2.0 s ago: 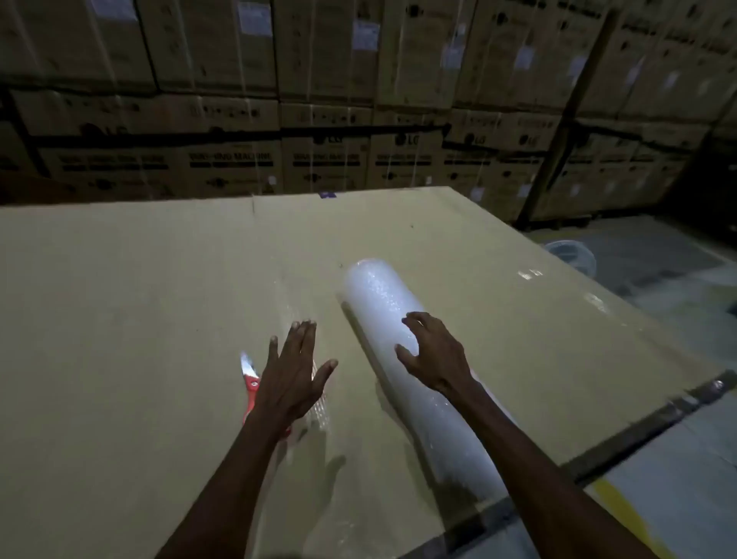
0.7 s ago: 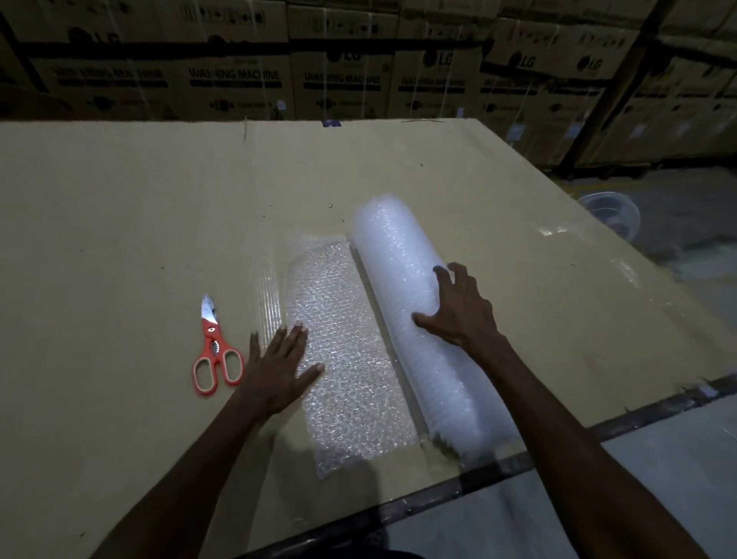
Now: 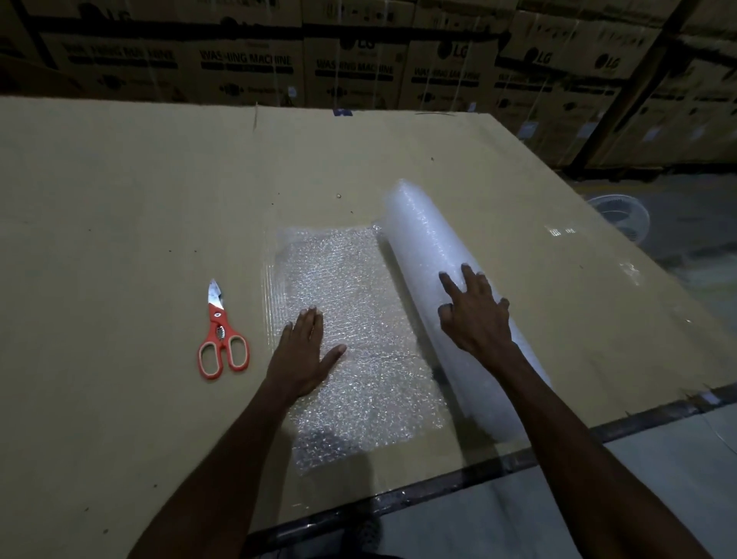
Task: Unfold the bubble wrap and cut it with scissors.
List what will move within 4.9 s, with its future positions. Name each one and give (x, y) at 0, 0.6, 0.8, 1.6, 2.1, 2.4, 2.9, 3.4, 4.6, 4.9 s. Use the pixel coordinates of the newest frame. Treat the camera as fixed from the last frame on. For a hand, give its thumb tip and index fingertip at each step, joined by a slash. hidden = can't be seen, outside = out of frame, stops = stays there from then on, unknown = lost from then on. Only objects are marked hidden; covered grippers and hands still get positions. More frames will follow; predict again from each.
red-handled scissors: (220, 330) (220, 330) (220, 330) (209, 331) (207, 330) (203, 315) (351, 374) (427, 505) stops
left hand: (343, 345)/(317, 314) (301, 359)/(279, 323) (301, 357)/(279, 322) (155, 368)/(145, 345) (158, 372)/(150, 348) (156, 372)/(148, 346) (270, 414)/(250, 377) (328, 415)/(300, 378) stops
right hand: (444, 304)/(446, 271) (444, 301)/(449, 270) (429, 319)/(446, 275) (209, 348)/(219, 349) (172, 352)/(213, 350) (190, 355)/(185, 354) (331, 425)/(335, 418) (429, 518)/(418, 538) (434, 523)/(432, 549) (428, 523)/(430, 549)

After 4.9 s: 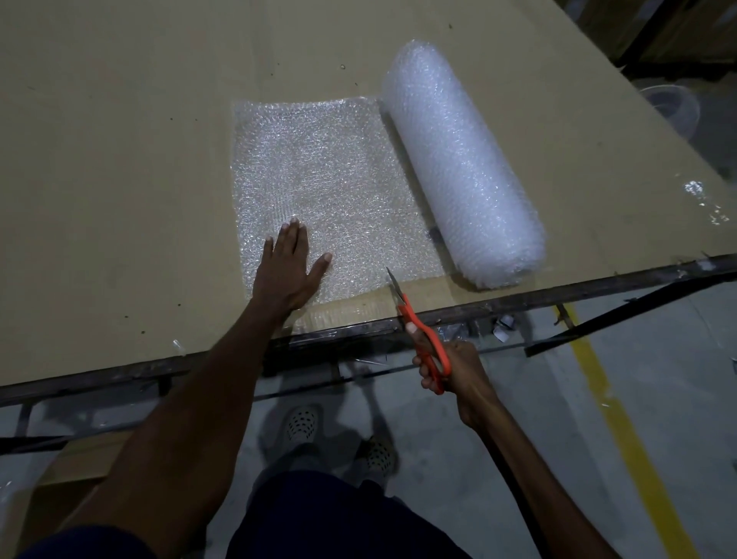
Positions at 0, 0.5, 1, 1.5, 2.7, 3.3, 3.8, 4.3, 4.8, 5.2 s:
red-handled scissors: (415, 324) (410, 326) (402, 319) (398, 306) (389, 286) stops
left hand: (326, 256)/(299, 228) (325, 256)/(300, 228) (325, 257)/(299, 228) (324, 257)/(299, 228) (324, 256)/(299, 227) (325, 256)/(298, 227) (331, 261)/(297, 228) (319, 236)/(293, 207) stops
right hand: (407, 329)/(409, 353) (401, 332)/(405, 356) (392, 323)/(397, 350) (386, 310)/(393, 334) (375, 284)/(384, 315) (371, 283)/(379, 312) (376, 288)/(384, 314) stops

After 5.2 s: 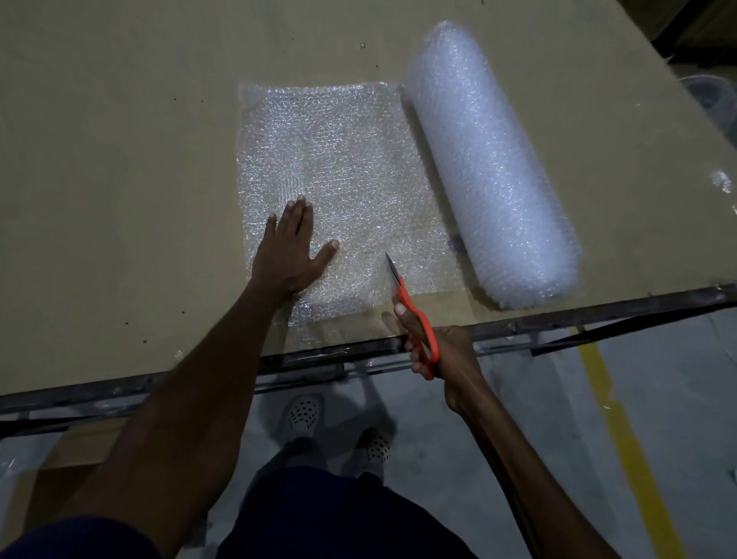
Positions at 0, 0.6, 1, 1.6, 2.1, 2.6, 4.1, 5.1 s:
red-handled scissors: (410, 308) (404, 296) (402, 292) (400, 282) (398, 281) (395, 276) (386, 255) (382, 237)
left hand: (334, 244)/(306, 207) (333, 243)/(306, 207) (333, 243)/(304, 207) (334, 243)/(305, 206) (333, 243)/(304, 206) (332, 244)/(304, 207) (320, 210)/(294, 177) (326, 184)/(299, 151)
right hand: (396, 311)/(404, 339) (388, 299)/(404, 330) (386, 294)/(403, 329) (381, 281)/(397, 311) (381, 281)/(395, 310) (378, 276)/(389, 303) (372, 257)/(377, 281) (368, 239)/(379, 264)

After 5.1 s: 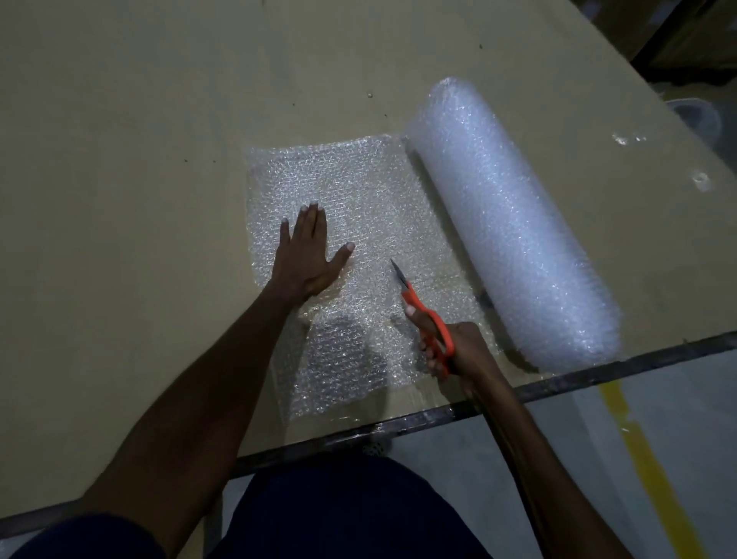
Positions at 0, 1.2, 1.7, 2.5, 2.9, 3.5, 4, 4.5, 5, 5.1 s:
red-handled scissors: (420, 309) (413, 304) (409, 297) (404, 282) (400, 274) (398, 263) (393, 249) (391, 242) (392, 249) (391, 250)
left hand: (349, 244)/(318, 210) (340, 246)/(309, 212) (340, 246)/(309, 212) (339, 247)/(309, 212) (340, 247)/(308, 212) (342, 249)/(306, 211) (332, 209)/(304, 180) stops
right hand: (406, 313)/(419, 338) (398, 310)/(410, 331) (397, 301)/(406, 325) (390, 283)/(401, 313) (385, 274)/(396, 305) (384, 262)/(392, 293) (381, 246)/(389, 282) (379, 238)/(387, 276) (381, 246)/(389, 280) (379, 249)/(389, 280)

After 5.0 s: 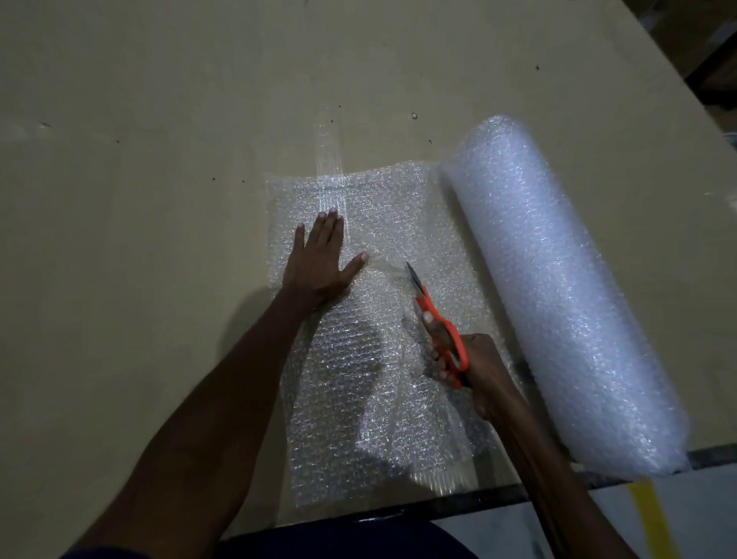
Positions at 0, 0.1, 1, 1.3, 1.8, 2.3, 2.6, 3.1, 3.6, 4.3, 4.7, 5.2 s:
red-handled scissors: (435, 317) (434, 318) (434, 321) (429, 310) (428, 307) (425, 298) (423, 295) (421, 283) (418, 274) (413, 266) (410, 259) (406, 248)
left hand: (363, 254)/(336, 217) (364, 254)/(337, 217) (360, 259)/(333, 221) (360, 259)/(333, 222) (358, 259)/(332, 220) (358, 260)/(330, 222) (358, 260)/(329, 221) (358, 262)/(330, 223) (359, 265)/(329, 225) (353, 233)/(325, 195) stops
right hand: (425, 315)/(428, 350) (422, 317)/(428, 350) (421, 322)/(428, 355) (417, 310)/(421, 344) (415, 307)/(421, 343) (411, 297)/(417, 332) (409, 295)/(415, 327) (404, 279)/(411, 311) (400, 270)/(405, 299) (398, 272)/(409, 297) (395, 264)/(404, 289) (391, 250)/(399, 274)

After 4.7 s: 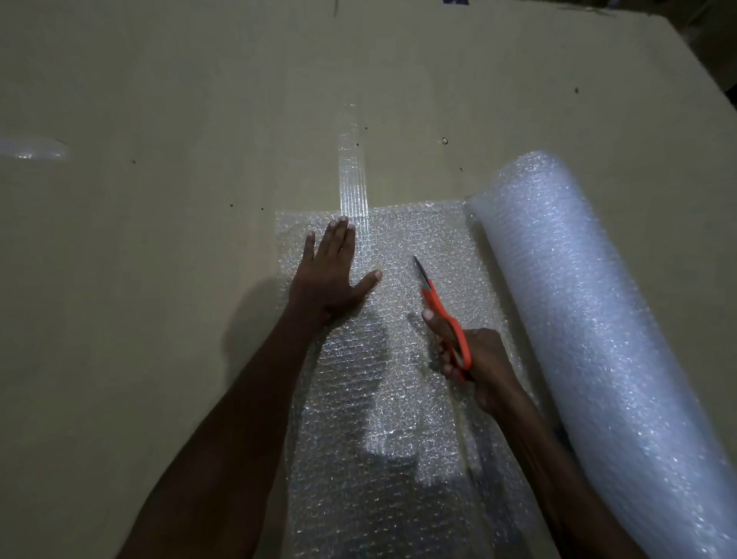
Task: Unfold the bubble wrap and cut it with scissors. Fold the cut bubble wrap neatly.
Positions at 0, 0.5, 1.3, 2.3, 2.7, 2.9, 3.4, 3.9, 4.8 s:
red-handled scissors: (441, 311) (437, 298) (433, 276) (427, 257) (426, 254) (425, 250) (424, 247) (420, 274) (417, 331)
cut bubble wrap sheet: hidden hidden hidden hidden hidden hidden hidden (343, 348) (308, 407)
left hand: (376, 273)/(346, 228) (376, 272)/(346, 227) (377, 271)/(346, 227) (377, 270)/(348, 225) (378, 270)/(348, 226) (378, 270)/(348, 225) (378, 270)/(348, 226) (360, 269)/(332, 222) (310, 418)/(282, 356)
right hand: (425, 316)/(433, 344) (421, 301)/(428, 327) (416, 278)/(423, 304) (410, 262)/(413, 293) (409, 258)/(415, 287) (406, 255)/(415, 281) (407, 253)/(416, 280) (409, 290)/(437, 323) (421, 358)/(413, 351)

